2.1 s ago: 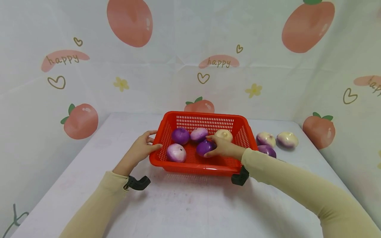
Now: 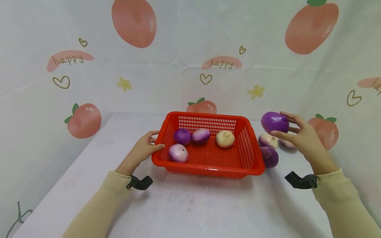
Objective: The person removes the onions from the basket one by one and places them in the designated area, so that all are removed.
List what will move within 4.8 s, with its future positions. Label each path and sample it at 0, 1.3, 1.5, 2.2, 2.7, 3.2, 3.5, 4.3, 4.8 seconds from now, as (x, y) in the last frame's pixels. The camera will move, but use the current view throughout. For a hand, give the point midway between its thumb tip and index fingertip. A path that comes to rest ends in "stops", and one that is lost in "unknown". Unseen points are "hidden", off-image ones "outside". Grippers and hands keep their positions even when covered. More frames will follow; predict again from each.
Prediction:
dark purple onion: (275, 124) (291, 155) (290, 156) (290, 157) stops
right hand: (276, 121) (292, 154) (290, 155) (289, 156) (290, 156) (292, 155) (292, 141) (215, 121) (177, 139)

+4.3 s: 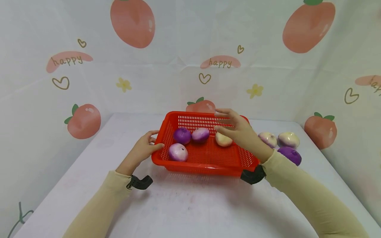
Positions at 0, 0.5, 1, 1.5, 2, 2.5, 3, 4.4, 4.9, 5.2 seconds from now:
purple and white onion: (178, 153) (178, 153) (178, 153) (179, 149) (180, 146) (196, 135) (231, 126) (314, 139) (321, 146) (317, 150)
right hand: (214, 119) (177, 138) (173, 148) unknown

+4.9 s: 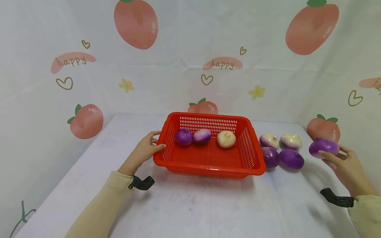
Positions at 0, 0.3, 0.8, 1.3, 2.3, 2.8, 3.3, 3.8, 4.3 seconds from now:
purple and white onion: (324, 149) (320, 152) (312, 154) stops
right hand: (327, 146) (322, 150) (317, 154) (316, 154) (319, 157) (317, 157) (319, 157) (324, 156) unknown

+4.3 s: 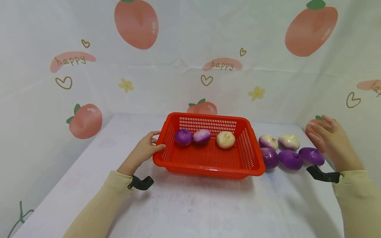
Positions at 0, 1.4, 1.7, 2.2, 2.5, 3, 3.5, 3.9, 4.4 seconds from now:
round purple onion: (183, 138) (183, 138) (183, 138) (183, 138) (181, 137) (187, 122) (213, 117) (253, 132) (289, 156)
purple onion with pale patch: (202, 137) (202, 137) (202, 137) (202, 137) (209, 134) stops

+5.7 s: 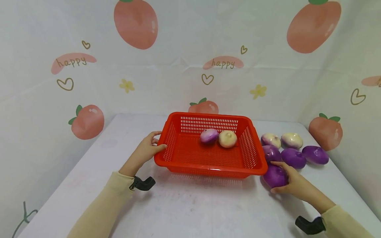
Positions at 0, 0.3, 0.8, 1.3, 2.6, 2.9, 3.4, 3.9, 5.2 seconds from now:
purple onion with pale patch: (209, 136) (209, 136) (209, 136) (209, 136) (207, 136) (207, 137) (206, 137) (211, 125) (295, 145)
right hand: (271, 178) (271, 178) (276, 163) (243, 131) (200, 133) (201, 138) (200, 137) (206, 124) (295, 141)

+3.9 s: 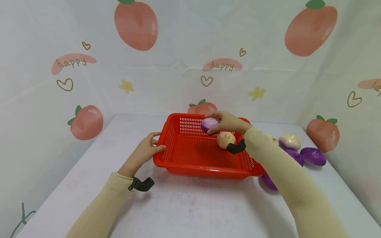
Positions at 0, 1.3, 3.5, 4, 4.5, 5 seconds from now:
purple onion with pale patch: (210, 126) (293, 146) (301, 182) stops
right hand: (205, 125) (292, 142) (309, 180) unknown

